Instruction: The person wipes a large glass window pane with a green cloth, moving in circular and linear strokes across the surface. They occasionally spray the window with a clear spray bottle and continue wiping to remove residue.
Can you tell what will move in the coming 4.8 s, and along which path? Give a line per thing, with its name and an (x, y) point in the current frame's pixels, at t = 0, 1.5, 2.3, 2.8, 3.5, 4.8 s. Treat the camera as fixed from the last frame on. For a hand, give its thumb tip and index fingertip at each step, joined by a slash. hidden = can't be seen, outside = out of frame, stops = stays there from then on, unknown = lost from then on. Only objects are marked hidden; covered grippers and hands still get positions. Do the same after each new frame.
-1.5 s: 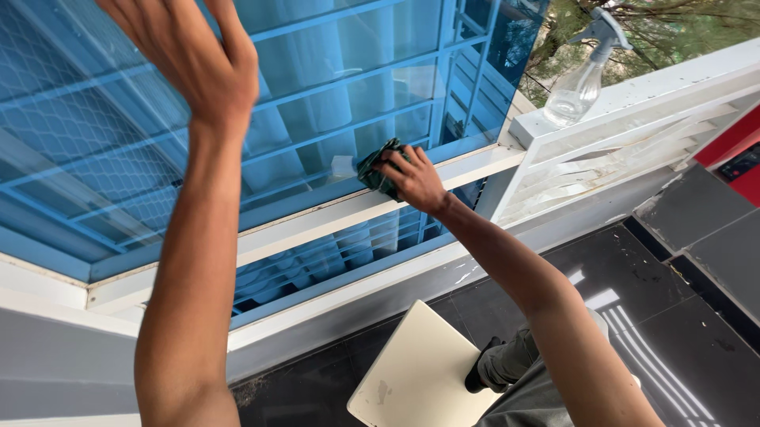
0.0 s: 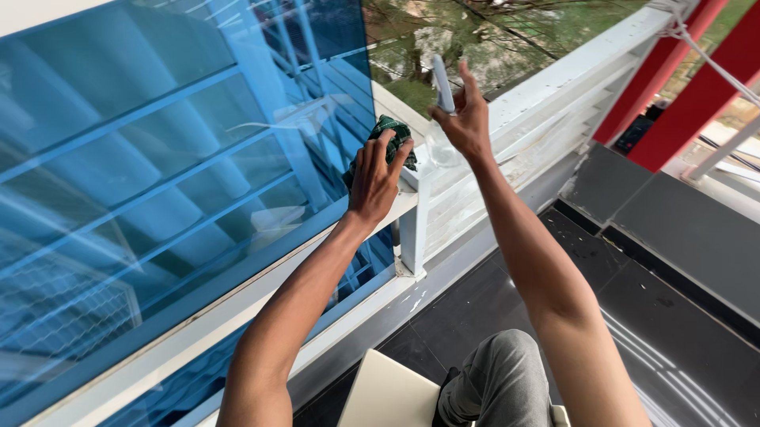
green patterned cloth: (385, 145) outside outside outside (32, 418) (380, 159)
clear spray bottle with gray trigger: (445, 125) outside (56, 366) outside (125, 403) (418, 132)
left hand: (382, 167)/(409, 141) outside outside outside outside (379, 174)/(379, 153)
right hand: (436, 110)/(463, 68) outside (85, 291)/(66, 294) (16, 412)/outside (134, 339)/(125, 342) (407, 104)/(416, 106)

